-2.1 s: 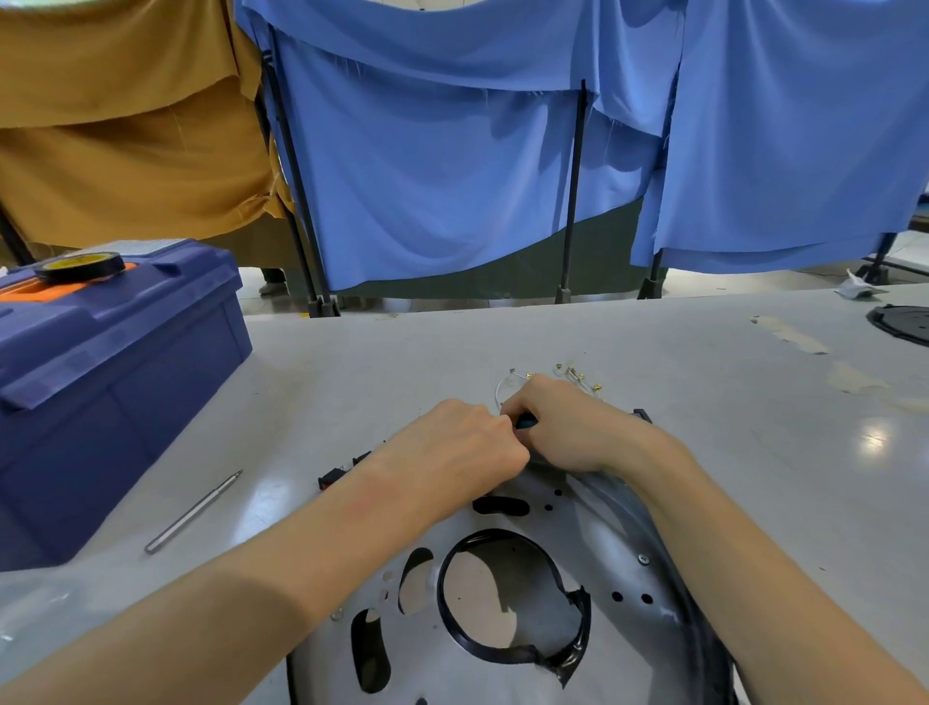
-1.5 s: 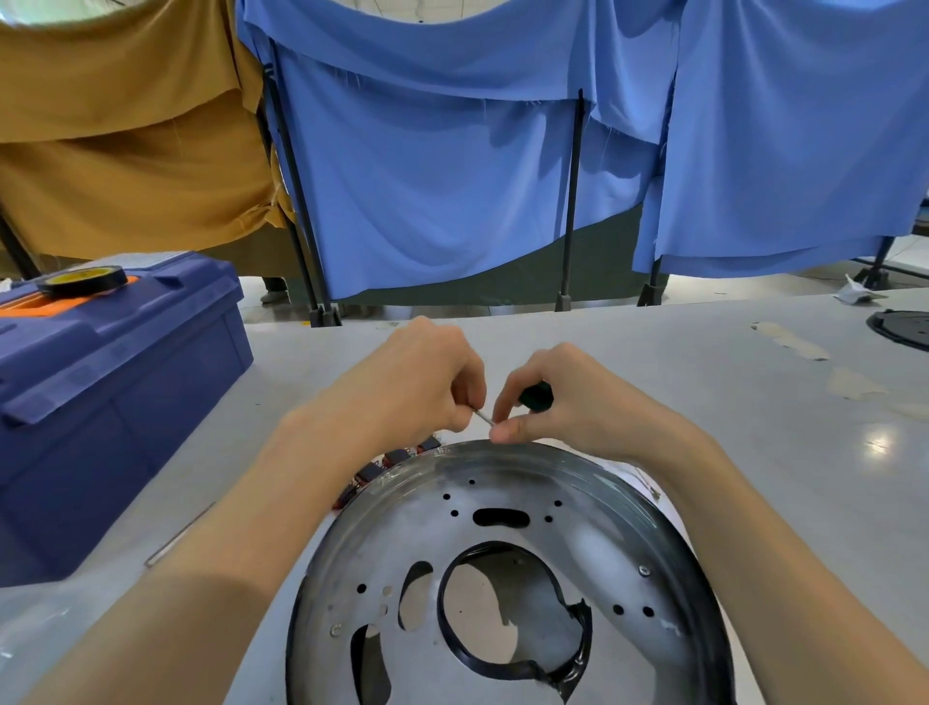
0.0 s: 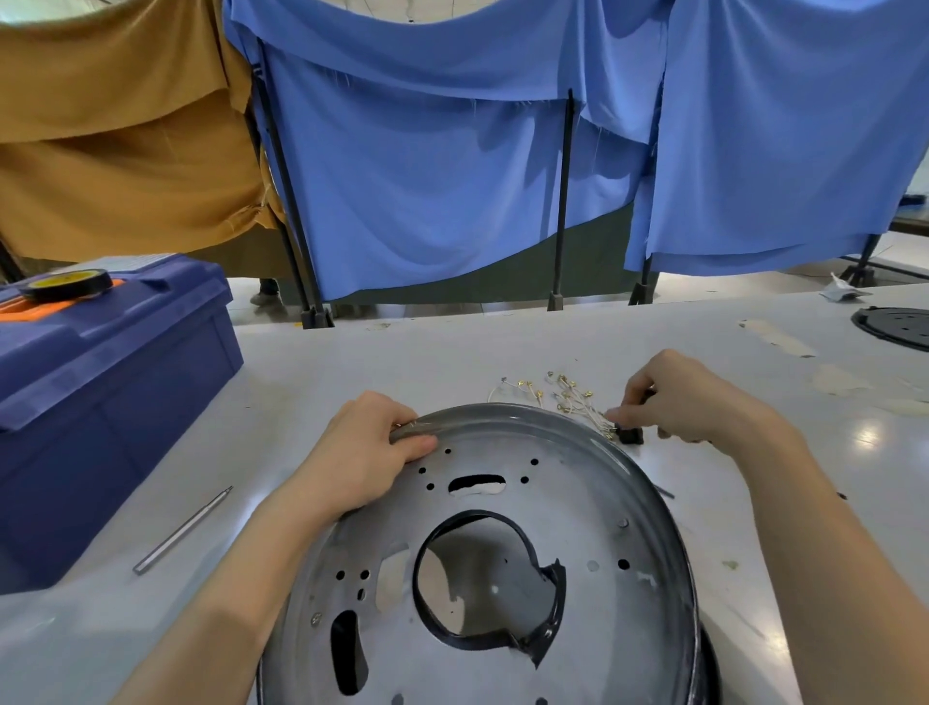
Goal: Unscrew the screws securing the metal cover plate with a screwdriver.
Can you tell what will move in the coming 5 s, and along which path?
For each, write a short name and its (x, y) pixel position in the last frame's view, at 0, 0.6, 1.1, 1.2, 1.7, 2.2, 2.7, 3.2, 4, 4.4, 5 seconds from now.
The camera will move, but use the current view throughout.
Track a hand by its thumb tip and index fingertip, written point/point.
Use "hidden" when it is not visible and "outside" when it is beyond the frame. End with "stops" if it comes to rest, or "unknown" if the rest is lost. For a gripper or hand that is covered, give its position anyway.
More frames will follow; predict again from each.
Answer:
round perforated metal cover plate: (482, 596) (429, 567) (394, 569) (391, 568) (398, 575) (432, 590) (479, 605) (491, 583) (490, 591) (494, 586) (495, 585)
teal-handled screwdriver: hidden hidden hidden hidden hidden (579, 426) (693, 453) (655, 451) (564, 407) (571, 342) (560, 375)
left hand: (432, 432)/(399, 457) (385, 420)/(351, 449) (365, 425)/(342, 451) (362, 426)/(341, 452) (369, 427)/(357, 450) (389, 436)/(368, 458) (428, 455)/(397, 475) (409, 454)/(439, 418) (443, 456)/(445, 427) (433, 444)/(467, 416) (434, 443)/(466, 414)
right hand: (604, 416)/(628, 430) (542, 462)/(534, 468) (490, 464)/(473, 491) (487, 455)/(481, 457) unknown

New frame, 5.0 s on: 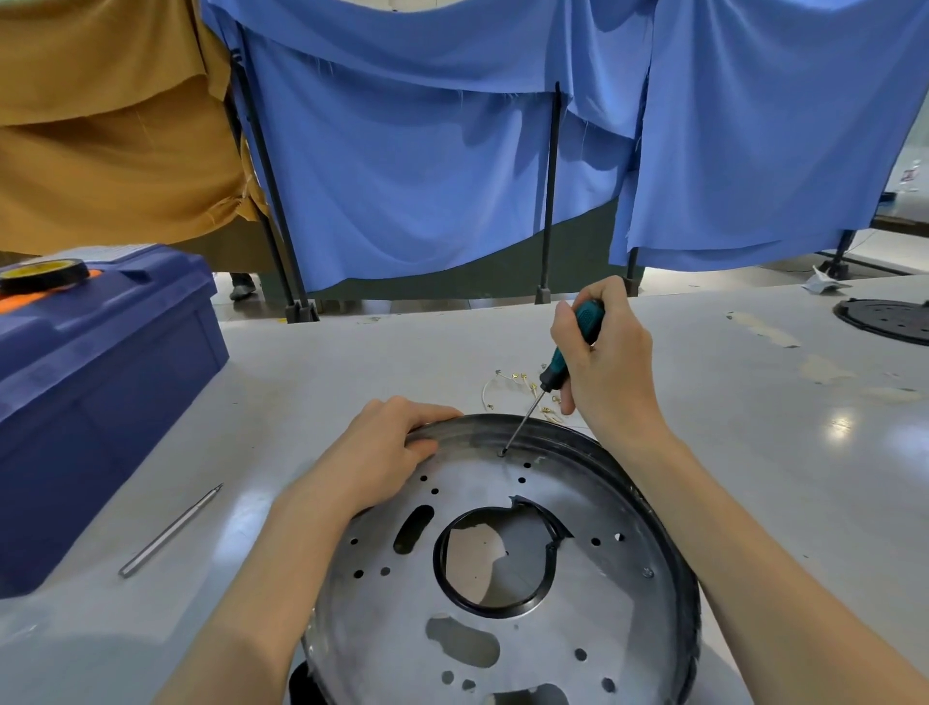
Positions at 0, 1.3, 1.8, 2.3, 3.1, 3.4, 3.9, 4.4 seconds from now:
teal-handled screwdriver: (560, 365) (509, 352) (507, 356) (501, 348) (508, 355) stops
left hand: (432, 436)/(463, 406) (518, 366)/(524, 362) (516, 367)/(513, 373) (502, 369)/(519, 353) (507, 361)/(524, 353) (511, 365)/(516, 362) stops
right hand: (563, 299)/(574, 314) (492, 323)/(490, 278) (485, 326)/(491, 258) (470, 323)/(475, 277) (519, 314)/(486, 285) (509, 322)/(491, 270) (493, 318)/(482, 285) (476, 335)/(485, 276)

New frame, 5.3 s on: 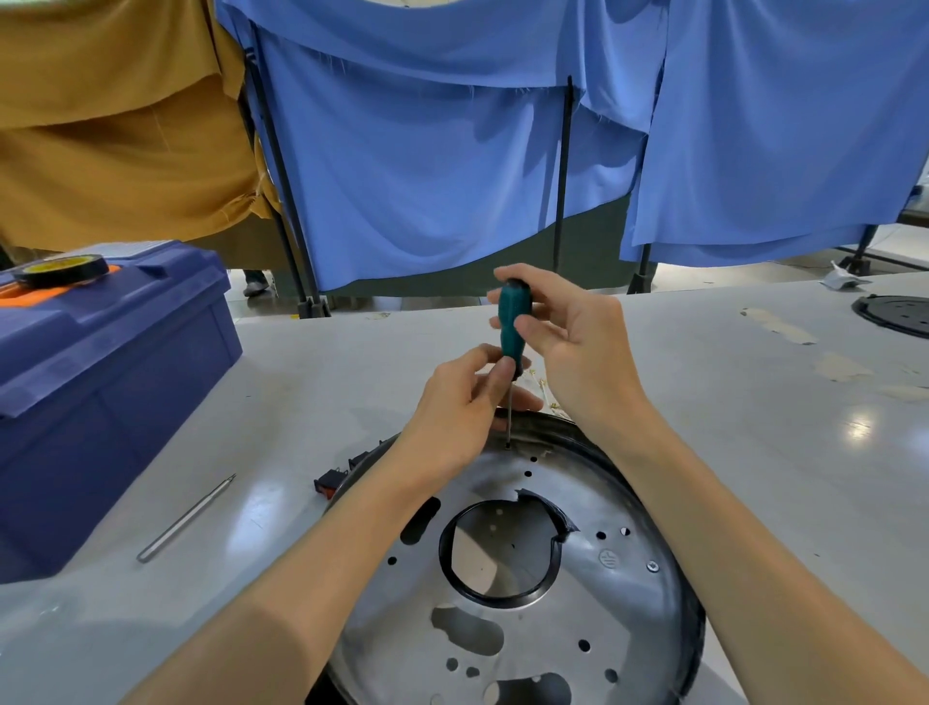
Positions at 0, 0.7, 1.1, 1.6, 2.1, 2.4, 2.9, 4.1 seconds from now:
left hand: (512, 358)/(526, 364) (517, 352)/(528, 346) (517, 359)/(531, 350) (528, 365)/(518, 366) (525, 356)/(531, 352) (531, 362)/(513, 369) (516, 349)/(520, 355) (512, 355)/(526, 360)
right hand: (516, 318)/(495, 271) (520, 319)/(491, 270) (518, 303)/(499, 264) (482, 314)/(486, 282) (496, 307)/(499, 257) (487, 315)/(491, 271) (504, 317)/(499, 261) (508, 310)/(497, 270)

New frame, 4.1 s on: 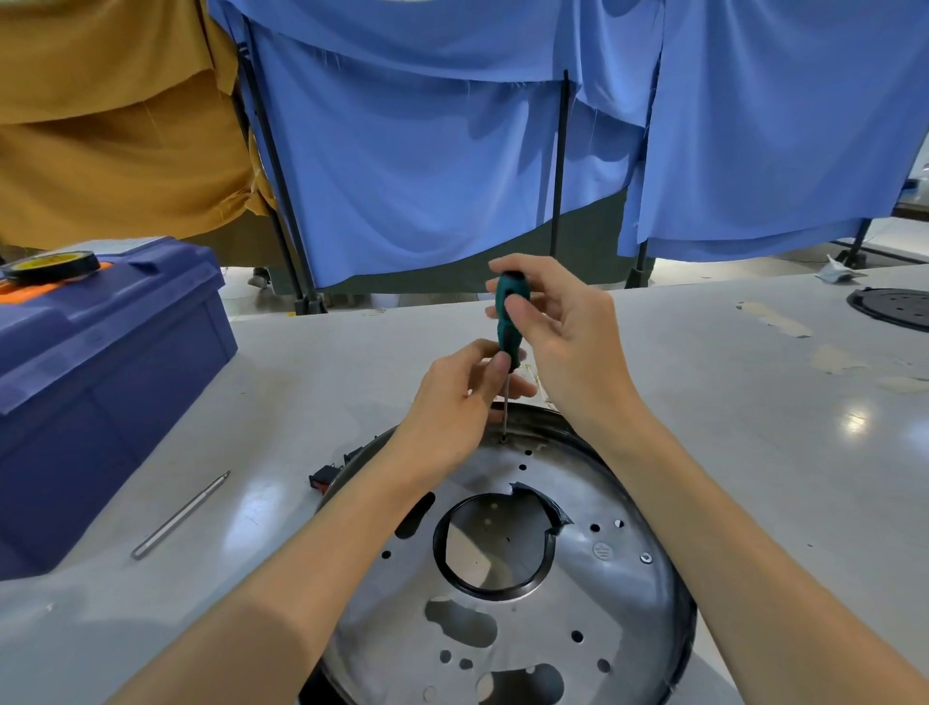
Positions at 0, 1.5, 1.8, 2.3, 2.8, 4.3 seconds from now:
teal-handled screwdriver: (509, 340) (509, 343) (512, 343) (563, 298) hidden (614, 349)
left hand: (505, 349)/(520, 354) (518, 354)/(522, 345) (530, 376)/(503, 351) (488, 427)/(506, 419) (494, 427)/(494, 423) (514, 379)/(521, 355)
right hand: (501, 303)/(490, 263) (498, 309)/(501, 244) (496, 303)/(496, 256) (542, 297)/(509, 296) (523, 390)/(516, 394) (569, 375)/(582, 376)

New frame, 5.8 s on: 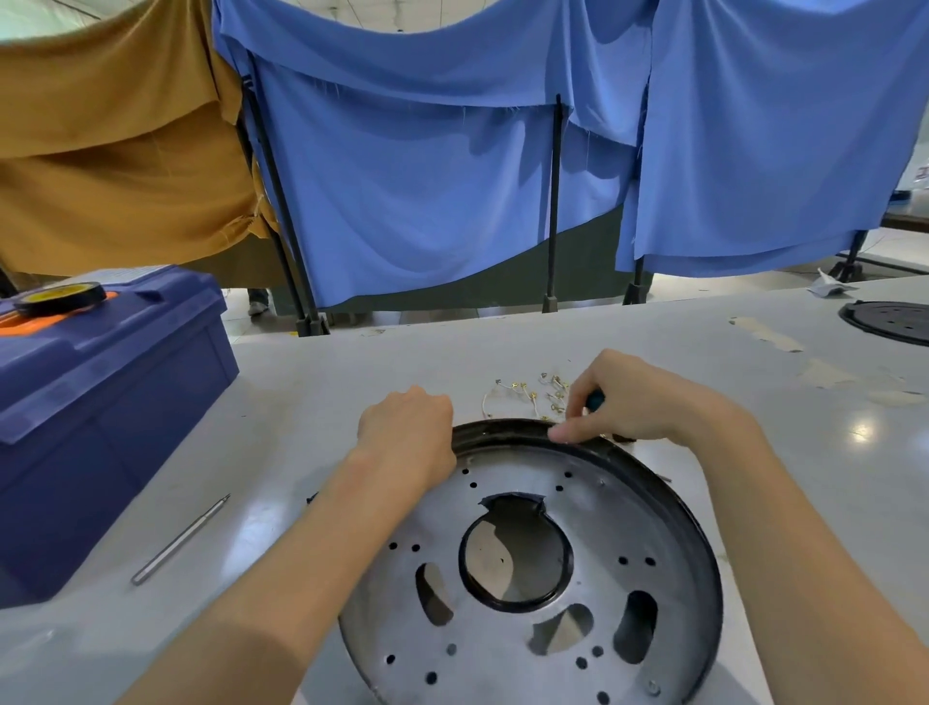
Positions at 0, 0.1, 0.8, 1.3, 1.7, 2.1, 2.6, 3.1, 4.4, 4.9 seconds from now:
round perforated metal cover plate: (523, 571) (522, 572) (499, 576) (549, 576) (553, 576) (552, 578) (553, 577) (541, 582) (526, 586) (526, 586)
teal-handled screwdriver: (595, 400) (620, 403) (614, 419) (613, 328) (592, 331) (566, 365) (567, 364) (535, 365) (497, 373) (507, 368)
left hand: (422, 433)/(426, 424) (422, 441)/(426, 429) (437, 435)/(452, 413) (506, 444)/(493, 431) (502, 434)/(494, 426) (501, 434)/(496, 423) (500, 432)/(492, 424) (497, 434)/(497, 420) (521, 376)/(507, 384) (511, 376)/(511, 381)
right hand: (544, 436)/(577, 434) (577, 461)/(603, 446) (583, 464)/(606, 459) (590, 314)/(576, 260) (593, 292)/(613, 268) (560, 339)/(574, 308) (561, 338)/(576, 307) (522, 345)/(524, 307) (479, 340)/(463, 310) (480, 338)/(475, 301)

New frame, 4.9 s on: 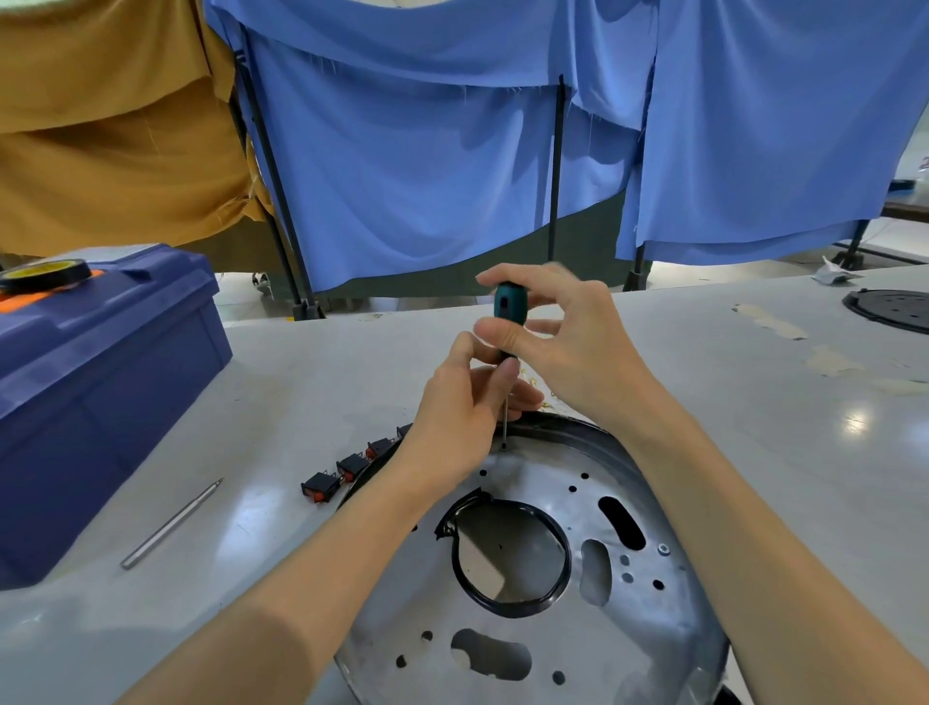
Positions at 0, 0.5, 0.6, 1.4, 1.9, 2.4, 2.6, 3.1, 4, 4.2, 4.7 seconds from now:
left hand: (512, 359)/(512, 365) (524, 360)/(516, 374) (525, 361)/(507, 376) (505, 349)/(522, 358) (524, 359)/(509, 371) (522, 356)/(514, 365) (519, 351)/(531, 354) (518, 359)/(520, 364) (520, 355)/(520, 366) (520, 356)/(507, 376) (522, 355)/(511, 368)
right hand: (481, 319)/(476, 280) (477, 315)/(475, 279) (488, 315)/(477, 271) (479, 316)/(474, 280) (481, 313)/(476, 280) (487, 318)/(481, 271) (500, 320)/(483, 261) (497, 309)/(483, 274) (493, 315)/(473, 275) (484, 314)/(476, 271) (484, 312)/(476, 274)

